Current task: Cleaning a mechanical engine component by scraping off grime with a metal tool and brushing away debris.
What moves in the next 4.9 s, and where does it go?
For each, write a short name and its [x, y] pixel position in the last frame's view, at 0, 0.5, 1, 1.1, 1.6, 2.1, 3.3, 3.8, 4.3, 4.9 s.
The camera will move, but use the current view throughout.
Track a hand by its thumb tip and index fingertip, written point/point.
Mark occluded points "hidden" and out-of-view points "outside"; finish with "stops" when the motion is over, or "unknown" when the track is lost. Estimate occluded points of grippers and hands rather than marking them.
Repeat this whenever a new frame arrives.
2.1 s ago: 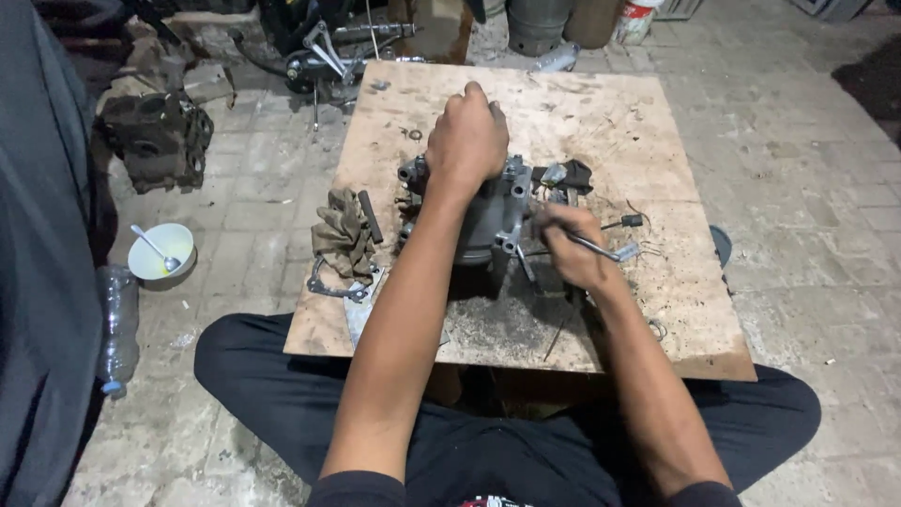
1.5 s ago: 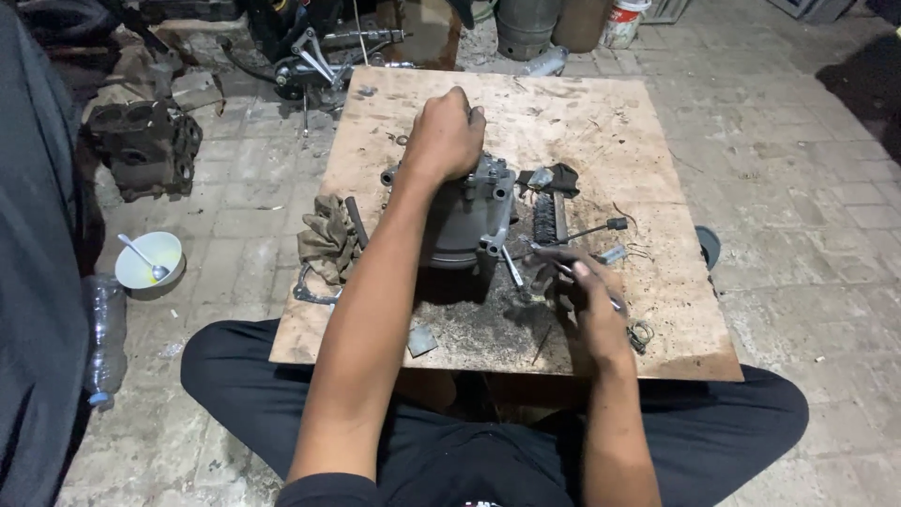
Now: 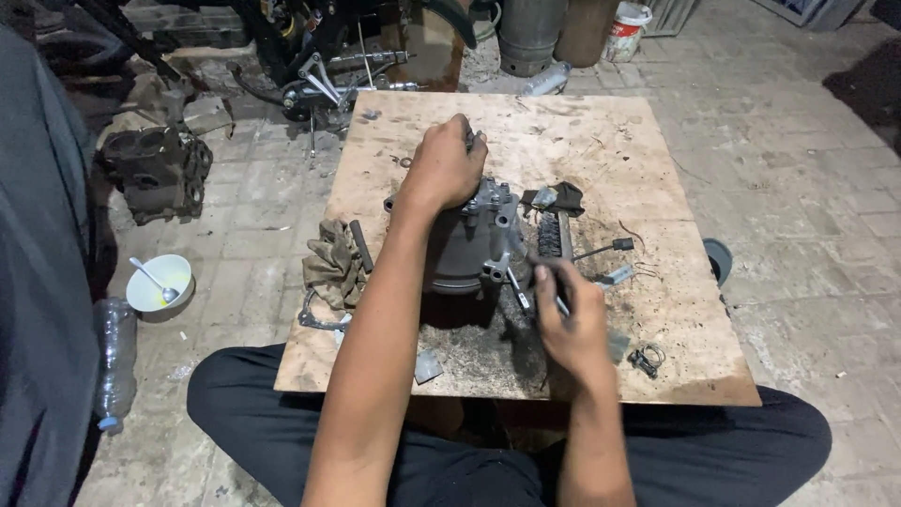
slim metal scraper tool: [550, 289] [563, 294] [554, 275] [553, 272] [560, 293] [534, 280] [539, 291] [503, 292] [504, 285] [500, 294]
right hand: [538, 268]/[523, 268] [560, 277]/[542, 289] [543, 261]/[525, 261] [548, 265]/[532, 265] [554, 279]/[539, 288] [529, 282]/[517, 257] [541, 273]/[527, 247] [497, 289]/[484, 299] [486, 278]/[482, 290] [478, 282]/[483, 291]

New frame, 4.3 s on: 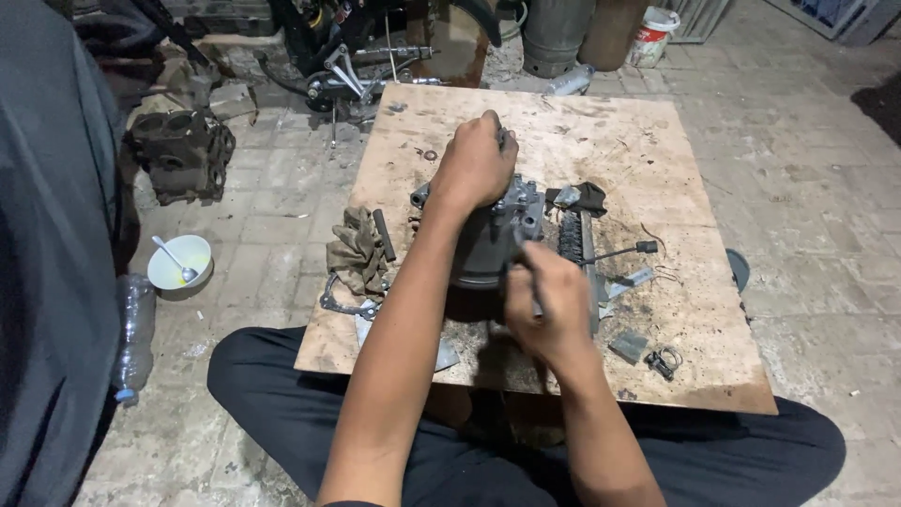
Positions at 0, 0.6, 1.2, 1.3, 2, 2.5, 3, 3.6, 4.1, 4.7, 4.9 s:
slim metal scraper tool: [529, 273] [524, 282] [572, 292] [577, 288] [583, 271] [565, 252] [577, 246] [580, 281] [576, 281] [574, 278] [569, 279]
right hand: [512, 266]/[508, 278] [504, 270]/[507, 280] [561, 270]/[537, 282] [560, 278]/[548, 303] [571, 259]/[556, 276] [560, 242]/[547, 259] [563, 242]/[551, 260] [565, 279]/[550, 281] [554, 280]/[540, 286] [557, 284]/[553, 283] [571, 278]/[549, 290]

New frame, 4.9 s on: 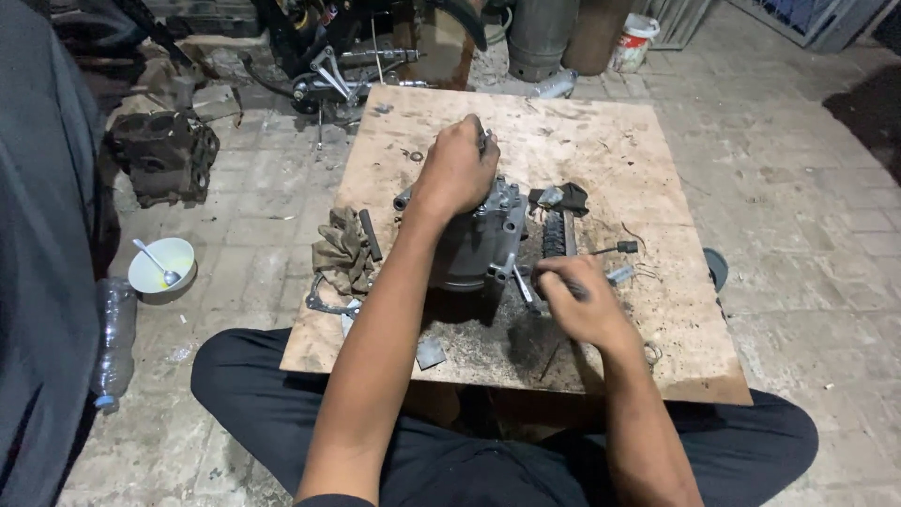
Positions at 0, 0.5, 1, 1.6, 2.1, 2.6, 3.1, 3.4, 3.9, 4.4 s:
slim metal scraper tool: [555, 277] [569, 277] [546, 292] [555, 290] [553, 278] [562, 273] [556, 284] [558, 278] [562, 274] [605, 265]
right hand: [557, 276]/[536, 288] [554, 275]/[547, 301] [538, 294]/[537, 314] [544, 282]/[539, 310] [540, 265]/[538, 295] [554, 254]/[536, 281] [546, 286]/[540, 275] [544, 273]/[537, 294] [549, 274]/[542, 261] [597, 255]/[576, 267]

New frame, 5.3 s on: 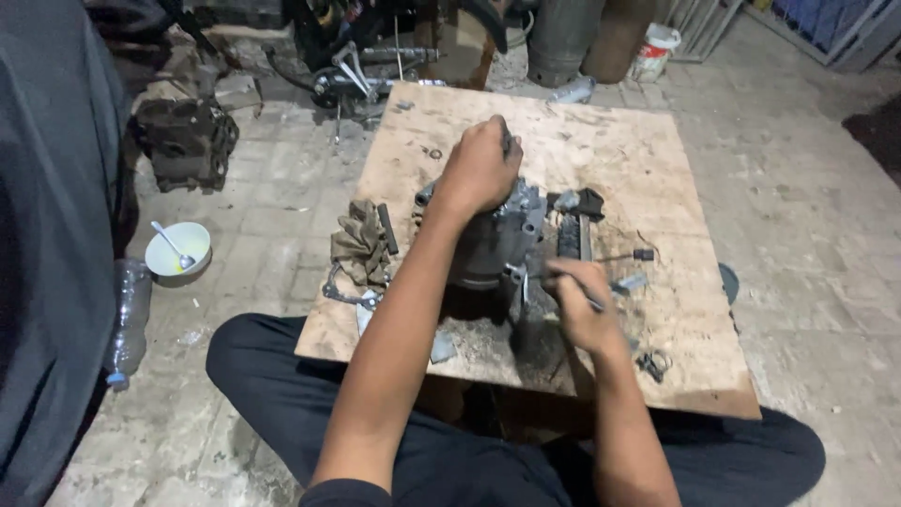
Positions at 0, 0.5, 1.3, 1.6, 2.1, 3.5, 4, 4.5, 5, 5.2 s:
grey metal engine component with cable: [481, 234] [480, 235] [479, 232] [481, 231] [477, 233] [443, 225] [423, 241] [415, 265] stops
slim metal scraper tool: [572, 283] [576, 270] [567, 270] [569, 273] [604, 287] [610, 325] [598, 328] [569, 326] [533, 335] [513, 343]
left hand: [515, 147]/[504, 149] [515, 146]/[502, 150] [512, 144]/[501, 148] [514, 142]/[501, 146] [514, 146]/[502, 149] [459, 131]/[447, 147] [428, 150]/[424, 167] [418, 181]/[414, 200] [413, 191]/[412, 215] [423, 193]/[417, 214]
right hand: [564, 276]/[545, 265] [563, 257]/[561, 286] [548, 263]/[542, 280] [549, 259]/[550, 287] [588, 284]/[574, 298] [592, 313]/[586, 296] [579, 311]/[566, 295] [554, 309]/[538, 301] [505, 323]/[508, 313] [485, 332]/[489, 326]

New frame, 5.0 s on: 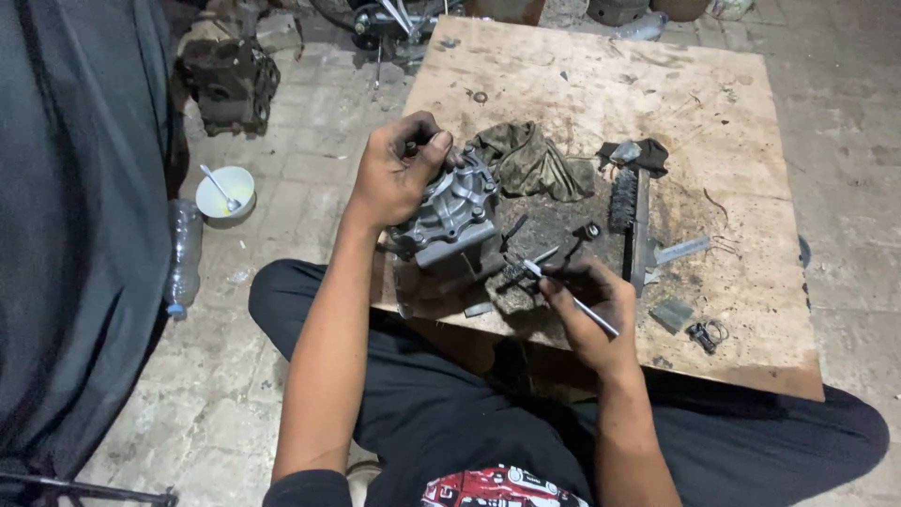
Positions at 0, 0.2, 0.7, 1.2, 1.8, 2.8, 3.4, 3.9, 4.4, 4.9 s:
grey metal engine component with cable: [443, 223] [448, 222] [450, 227] [483, 214] [531, 190] [484, 162] [498, 162] stops
slim metal scraper tool: [572, 299] [548, 305] [539, 307] [672, 302] [750, 237] [655, 221] stops
wooden-handled wire brush: [633, 223] [633, 223] [633, 223] [633, 223] [633, 223] [746, 233] [570, 238] [543, 174] [569, 146] [568, 168]
left hand: [449, 131]/[447, 159] [459, 134]/[452, 158] [462, 138]/[454, 165] [498, 136]/[484, 154] [548, 122]/[536, 139] [448, 67]/[452, 89] [470, 78]/[470, 103] [450, 77]/[454, 95] [471, 74]/[473, 98] [448, 74]/[455, 96]
right hand: [541, 283]/[546, 273] [519, 292]/[523, 285] [519, 290]/[517, 293] [649, 278]/[648, 279] [739, 239]/[746, 203] [697, 309]/[748, 256] [551, 290]/[596, 209] [532, 200]/[562, 142] [553, 167]/[598, 118] [552, 180]/[587, 135]

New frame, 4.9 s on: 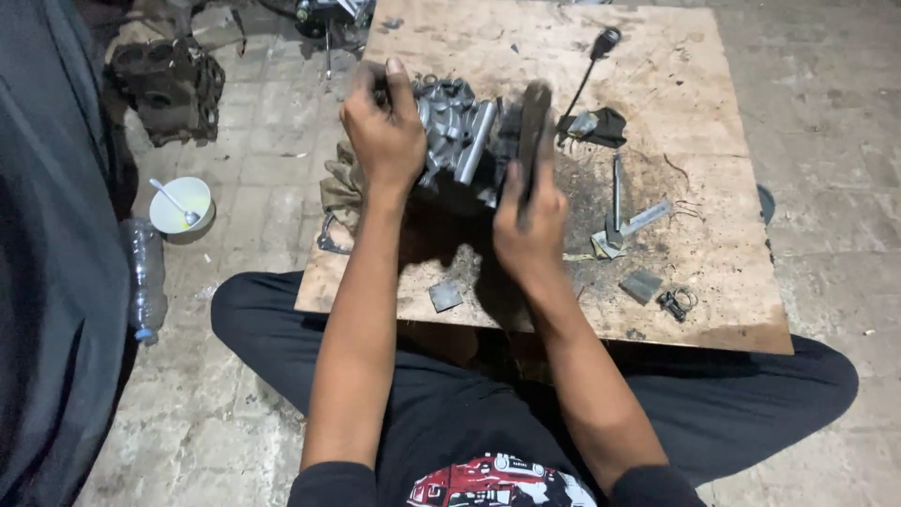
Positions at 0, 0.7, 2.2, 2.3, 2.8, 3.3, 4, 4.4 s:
grey metal engine component with cable: [453, 145] [499, 150] [518, 127] [521, 125] [521, 130] [520, 128] stops
wooden-handled wire brush: [527, 152] [571, 225] [581, 204] [591, 161] [593, 166] [598, 161] [570, 200] [595, 167]
left hand: [393, 64]/[405, 85] [511, 46]/[504, 73] [543, 10]/[530, 27] [543, 16]/[530, 26] [543, 15]/[533, 25] [544, 6]/[531, 20] [544, 7]/outside [545, 5]/[534, 3]
right hand: [515, 164]/[546, 114] [566, 236]/[594, 191] [577, 216]/[597, 184] [588, 173]/[603, 142] [585, 182]/[600, 149] [588, 165]/[621, 131] [571, 220]/[599, 167] [597, 190]/[618, 134]

